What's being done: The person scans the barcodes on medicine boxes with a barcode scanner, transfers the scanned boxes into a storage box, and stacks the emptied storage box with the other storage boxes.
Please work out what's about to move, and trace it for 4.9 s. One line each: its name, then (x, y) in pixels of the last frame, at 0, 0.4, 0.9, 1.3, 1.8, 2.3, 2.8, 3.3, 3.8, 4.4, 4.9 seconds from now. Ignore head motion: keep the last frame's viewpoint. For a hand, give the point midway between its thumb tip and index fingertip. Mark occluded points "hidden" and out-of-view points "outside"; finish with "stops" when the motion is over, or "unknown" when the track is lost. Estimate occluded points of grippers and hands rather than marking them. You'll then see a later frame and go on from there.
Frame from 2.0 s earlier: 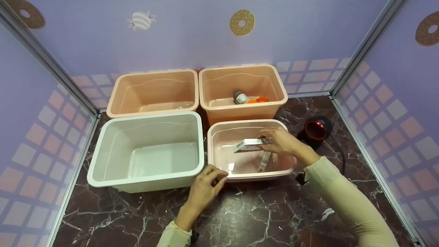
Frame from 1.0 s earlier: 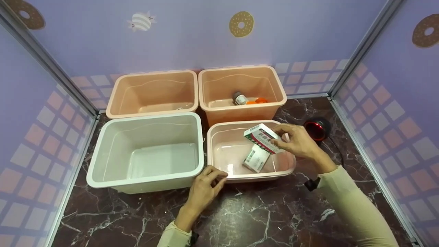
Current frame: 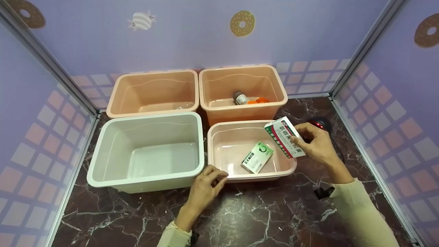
white medicine box with red and green stripes: (285, 137) (293, 136) (304, 138) (309, 143) (308, 151) (308, 157) (306, 160) (308, 159) (309, 154) (308, 140) (301, 128)
right hand: (289, 132) (297, 130) (309, 132) (314, 137) (311, 144) (312, 151) (310, 153) (312, 152) (313, 147) (312, 133) (305, 121)

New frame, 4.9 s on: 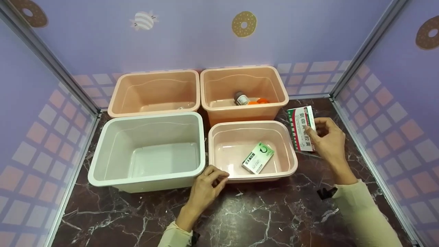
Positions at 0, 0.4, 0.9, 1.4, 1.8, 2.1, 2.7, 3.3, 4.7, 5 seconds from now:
white medicine box with red and green stripes: (302, 128) (291, 123) (279, 119) (267, 113) (258, 112) (250, 110) (231, 104) (215, 99) (180, 95) (176, 99)
right hand: (306, 122) (296, 117) (285, 113) (273, 108) (262, 106) (254, 104) (236, 99) (220, 96) (187, 92) (183, 95)

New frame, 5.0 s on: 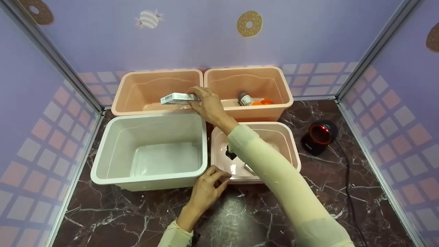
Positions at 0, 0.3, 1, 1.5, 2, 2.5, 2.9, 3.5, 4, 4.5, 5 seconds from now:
right hand: (186, 95) (184, 96) (180, 99) (183, 99) (189, 101) (192, 105) (200, 110) (216, 119) (229, 126) (238, 136) (248, 147)

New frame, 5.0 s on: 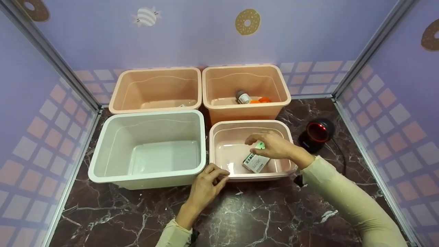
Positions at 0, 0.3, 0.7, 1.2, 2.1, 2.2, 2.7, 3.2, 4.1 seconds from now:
right hand: (246, 145) (251, 148) (250, 150) (251, 152) (254, 154) (254, 155) (256, 157) (257, 156) (260, 147)

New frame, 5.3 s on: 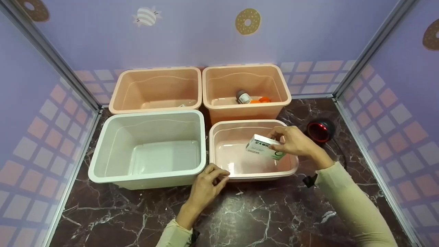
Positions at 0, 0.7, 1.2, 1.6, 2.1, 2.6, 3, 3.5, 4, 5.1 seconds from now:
white and light green medicine box: (266, 147) (279, 139) (293, 139) (302, 139) (310, 141) (312, 147) (308, 155) (308, 160) (309, 159) (307, 137)
right hand: (267, 142) (280, 133) (295, 132) (304, 131) (315, 134) (316, 141) (313, 148) (313, 154) (313, 153) (312, 129)

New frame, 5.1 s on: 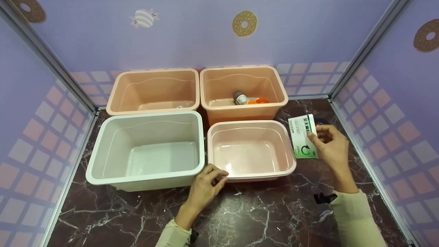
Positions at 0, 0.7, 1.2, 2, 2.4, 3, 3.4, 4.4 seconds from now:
white and light green medicine box: (304, 137) (276, 124) (261, 120) (239, 109) (228, 105) (213, 101) (203, 97) (183, 92)
right hand: (308, 129) (281, 116) (264, 112) (243, 103) (233, 100) (219, 98) (210, 94) (191, 90)

